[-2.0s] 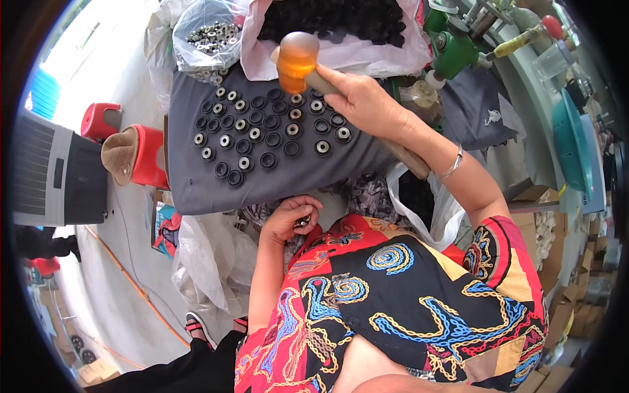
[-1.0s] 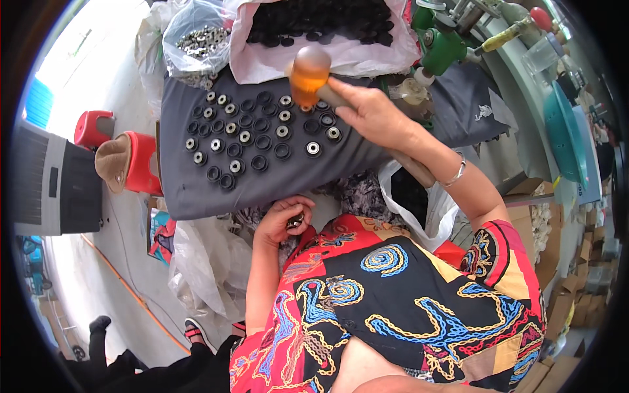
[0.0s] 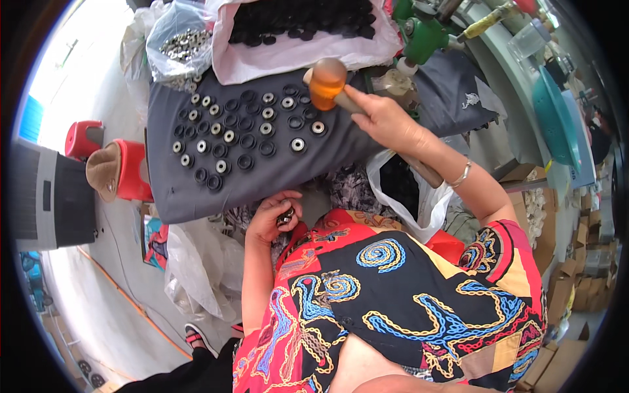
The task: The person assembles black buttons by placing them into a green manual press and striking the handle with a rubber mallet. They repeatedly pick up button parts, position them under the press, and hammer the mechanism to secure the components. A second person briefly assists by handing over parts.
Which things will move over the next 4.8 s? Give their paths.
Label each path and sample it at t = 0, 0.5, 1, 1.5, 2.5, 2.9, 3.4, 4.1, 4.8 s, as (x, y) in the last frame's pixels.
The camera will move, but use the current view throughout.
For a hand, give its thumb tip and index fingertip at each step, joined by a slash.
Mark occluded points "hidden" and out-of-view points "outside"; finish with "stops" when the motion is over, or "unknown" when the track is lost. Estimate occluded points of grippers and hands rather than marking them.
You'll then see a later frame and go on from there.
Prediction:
mallet with amber head: (366, 116) (371, 99) (281, 97) (266, 110) (265, 124) (279, 133) (253, 126) (259, 134) (244, 140)
left hand: (288, 202)/(299, 194) (291, 203)/(301, 194) (290, 201)/(299, 200) (294, 202)/(303, 202) (297, 200)/(306, 200) stops
right hand: (356, 114)/(348, 83) (356, 94)/(351, 65) (268, 94)/(253, 66) (243, 104)/(227, 84) (250, 125)/(233, 105) (269, 134)/(248, 110) (240, 129)/(218, 104) (252, 138)/(225, 113) (234, 148)/(209, 123)

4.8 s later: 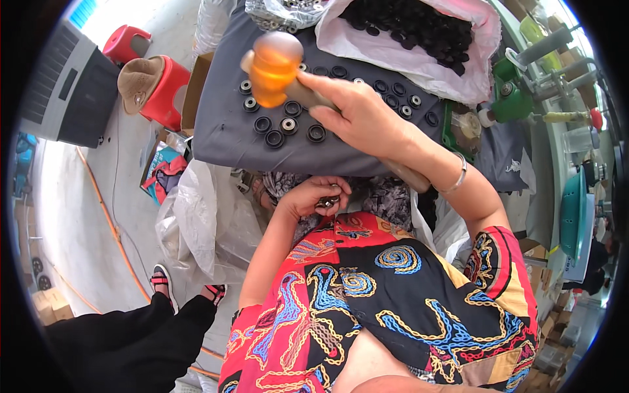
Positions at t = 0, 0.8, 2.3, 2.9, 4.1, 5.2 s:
mallet with amber head: (329, 111) (294, 79) (333, 56) (339, 73) (344, 80) (324, 76)
right hand: (316, 114)/(301, 78) (276, 75)/(265, 51) (311, 42)/(305, 19) (323, 57)/(316, 38) (328, 77)/(320, 53) (302, 62)/(292, 38)

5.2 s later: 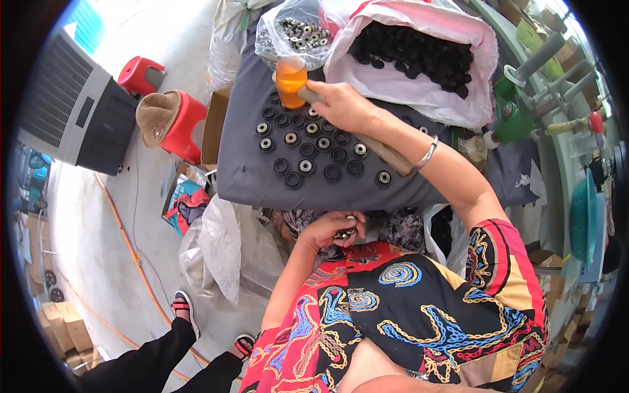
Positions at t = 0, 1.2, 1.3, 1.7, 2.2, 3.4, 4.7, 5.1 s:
mallet with amber head: (336, 116) (407, 176) (404, 172) (413, 176) (505, 195) (494, 167) (503, 177) (503, 177)
handful of small metal inserts: (344, 233) (341, 232) (340, 233) (338, 231) (334, 234) (337, 221) (353, 223) (362, 224)
left hand: (354, 221)/(361, 222) (351, 219)/(357, 219) (350, 220)/(356, 220) (348, 219)/(354, 219) (343, 220)/(346, 223) (346, 205)/(349, 203) (362, 189)/(376, 196) (370, 192)/(379, 204)
right hand: (315, 104)/(304, 81) (392, 168)/(385, 135) (391, 166)/(384, 134) (393, 170)/(391, 139) (501, 192)/(511, 174) (482, 160)/(489, 154) (372, 223)/(382, 219) (372, 229)/(380, 221)

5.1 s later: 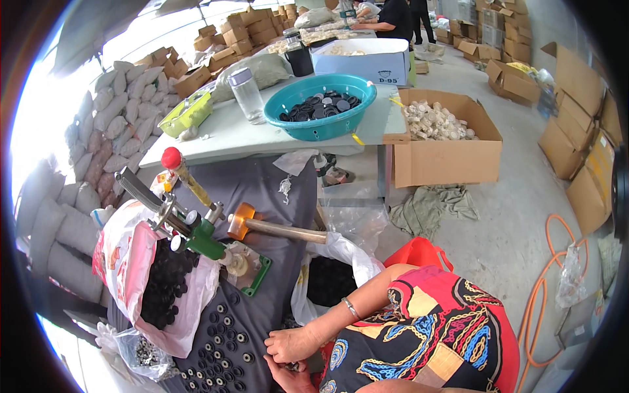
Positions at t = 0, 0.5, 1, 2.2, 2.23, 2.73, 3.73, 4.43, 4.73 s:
right hand: (294, 365)/(288, 358) (290, 365)/(286, 360) (287, 364)/(286, 361) (288, 365)/(287, 360) (288, 364)/(287, 360) (287, 364)/(286, 360) (287, 364)/(285, 360) (263, 302)/(255, 293) (272, 248)/(270, 232)

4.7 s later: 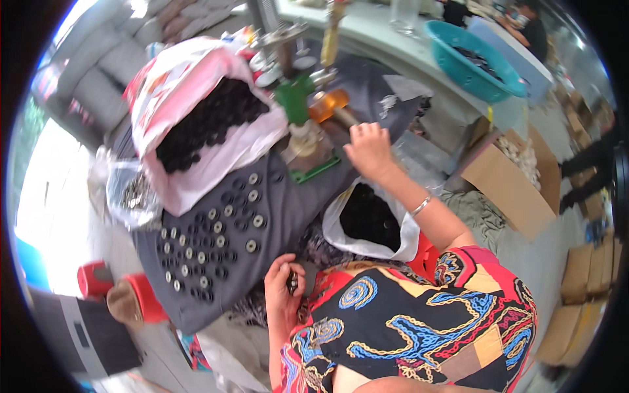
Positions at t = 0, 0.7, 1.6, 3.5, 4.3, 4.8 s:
handful of small metal inserts: (292, 282) (257, 299) (248, 305) (255, 283) stops
black round button cap: (276, 177) (277, 172) (293, 193) (263, 217) hidden hidden
left hand: (285, 262)/(292, 255) (243, 285)/(248, 278) (235, 291)/(236, 285) (245, 268)/(247, 263) unknown
right hand: (348, 146)/(356, 131) (287, 180)/(283, 170) (302, 197)/(293, 182) (267, 222)/(260, 209) (252, 222)/(247, 220) (250, 222)/(239, 220)

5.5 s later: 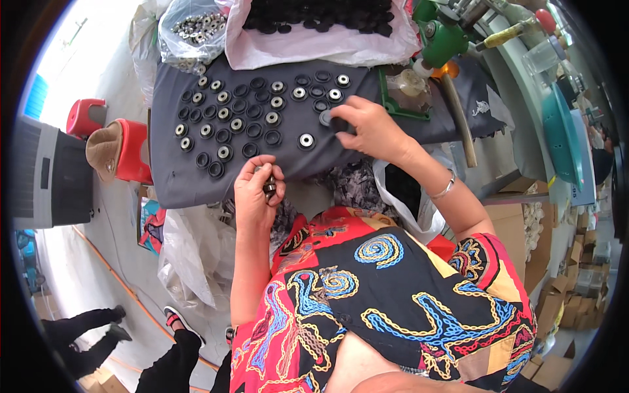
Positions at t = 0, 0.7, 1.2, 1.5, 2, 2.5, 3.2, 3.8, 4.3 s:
handful of small metal inserts: (268, 185) (264, 186) (265, 184) (264, 184) (260, 185) (261, 185) (278, 173) stops
black round button cap: (339, 125) (305, 143) stops
black round button cap: (320, 106) (320, 106) (320, 106) (322, 104) (321, 105) (352, 114) (367, 110) (337, 93) (336, 93)
left hand: (266, 161)/(270, 158) (263, 163)/(266, 159) (263, 162)/(266, 159) (261, 161)/(265, 158) (259, 161)/(261, 158) (259, 162)/(261, 159) (279, 153)/(283, 148) (283, 156)/(287, 151) (283, 156)/(287, 152)
right hand: (343, 132)/(339, 116) (316, 150)/(305, 136) (325, 114)/(324, 106) (333, 107)/(331, 106) (337, 109)/(331, 105) (355, 116)/(354, 115) (368, 118)/(368, 101) (342, 102)/(334, 85) (339, 104)/(335, 88)

